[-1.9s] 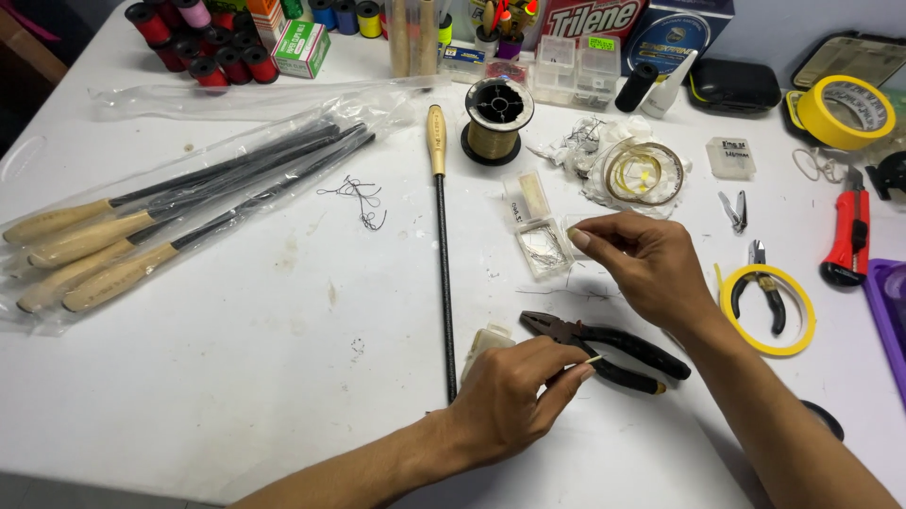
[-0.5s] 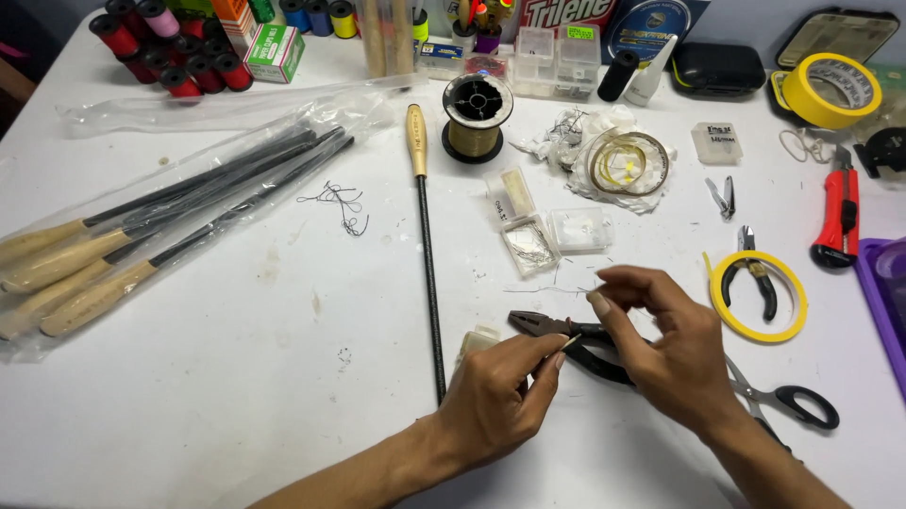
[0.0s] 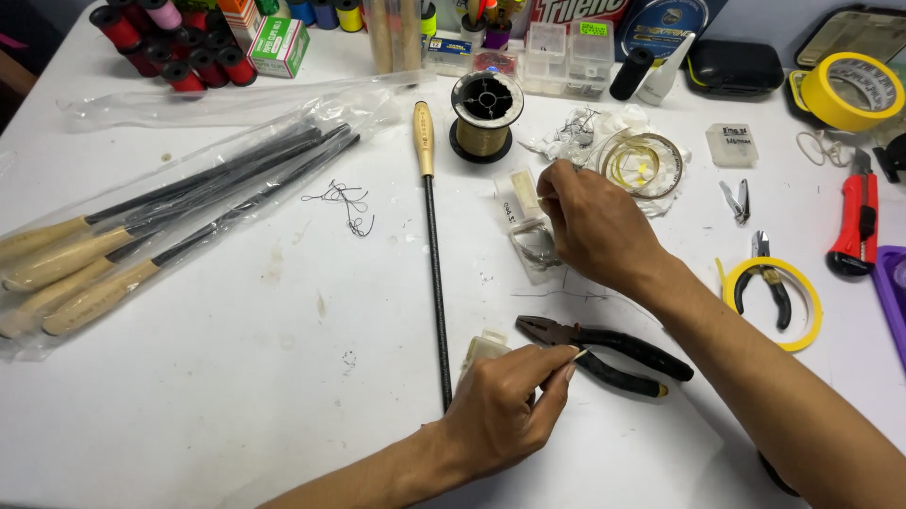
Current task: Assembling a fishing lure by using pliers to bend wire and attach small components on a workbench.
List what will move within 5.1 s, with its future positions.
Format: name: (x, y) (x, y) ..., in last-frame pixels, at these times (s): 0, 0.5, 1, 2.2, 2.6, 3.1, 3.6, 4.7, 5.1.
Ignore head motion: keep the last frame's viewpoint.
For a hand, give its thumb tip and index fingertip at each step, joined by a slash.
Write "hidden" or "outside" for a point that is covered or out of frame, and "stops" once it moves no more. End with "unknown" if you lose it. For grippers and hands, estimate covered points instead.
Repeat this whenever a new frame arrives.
thin wire lure piece with pale sleeve: (579, 355) (577, 354) (578, 355) (582, 344) (591, 344) (595, 347) (582, 344) (613, 372) (602, 367)
left hand: (565, 368)/(575, 354) (563, 366)/(574, 353) (563, 368)/(575, 354) (566, 361)/(575, 347) (572, 365)/(588, 340) (576, 365)/(592, 341) (572, 358)/(587, 337) (572, 384)/(609, 375) (573, 384)/(604, 365)
right hand: (552, 202)/(552, 199) (531, 200)/(528, 189) (535, 178)/(531, 169) (604, 363)/(635, 375) (597, 364)/(623, 373) (600, 365)/(626, 376) (633, 367)/(641, 361) (615, 391)/(591, 359) (603, 377)/(588, 364)

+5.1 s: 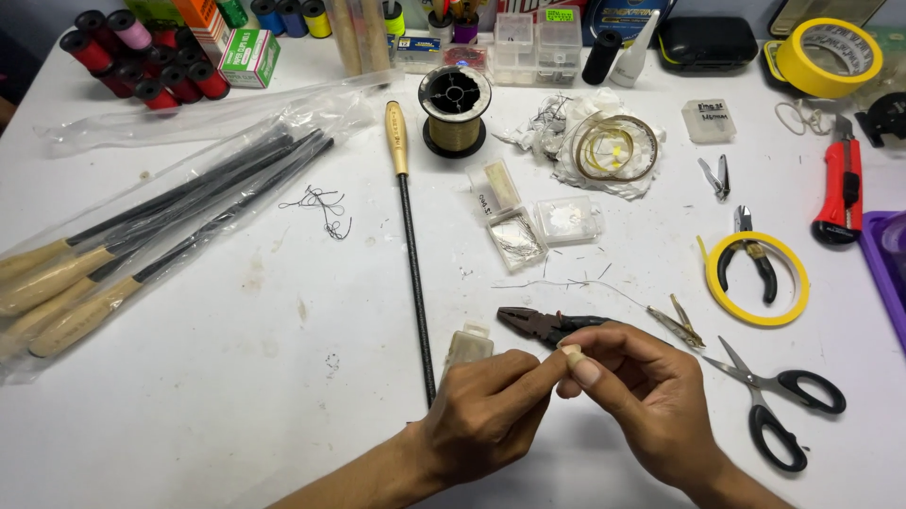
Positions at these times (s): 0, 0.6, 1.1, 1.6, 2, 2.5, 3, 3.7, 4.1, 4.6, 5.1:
black-handled combination pliers: (571, 329) (571, 329) (571, 329) (565, 339) (602, 332) (619, 365) (613, 373) (613, 374) (621, 380) (617, 369) (604, 401)
thin wire lure piece with pale sleeve: (575, 353) (573, 352) (564, 341) (550, 326) (537, 314) (538, 336) (541, 340) (545, 342) (545, 349) (531, 343) (522, 360)
left hand: (544, 372)/(572, 351) (546, 367)/(570, 348) (539, 357)/(555, 339) (564, 403)/(590, 388) (518, 333)/(528, 310) (515, 350)/(523, 331) (517, 355)/(529, 337) (516, 357)/(531, 339) (511, 361)/(537, 345) (513, 344)/(523, 342) (510, 359)/(521, 360)
right hand: (578, 364)/(564, 352) (583, 360)/(568, 365) (576, 355)/(572, 355) (560, 358)/(566, 315) (597, 347)/(596, 317) (589, 372)/(642, 383) (582, 383)/(608, 384) (583, 386)/(589, 369) (616, 358)/(663, 400) (612, 353)/(656, 394) (574, 419)/(594, 419)

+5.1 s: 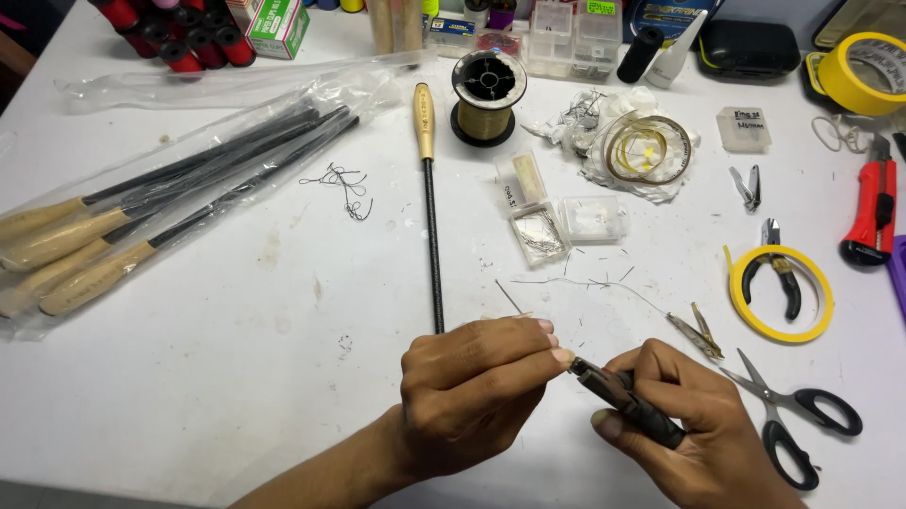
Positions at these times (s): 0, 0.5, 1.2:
black-handled combination pliers: (631, 404) (646, 386) (645, 383)
right hand: (596, 420)/(616, 421) (619, 369)/(671, 413) (611, 376)/(661, 409)

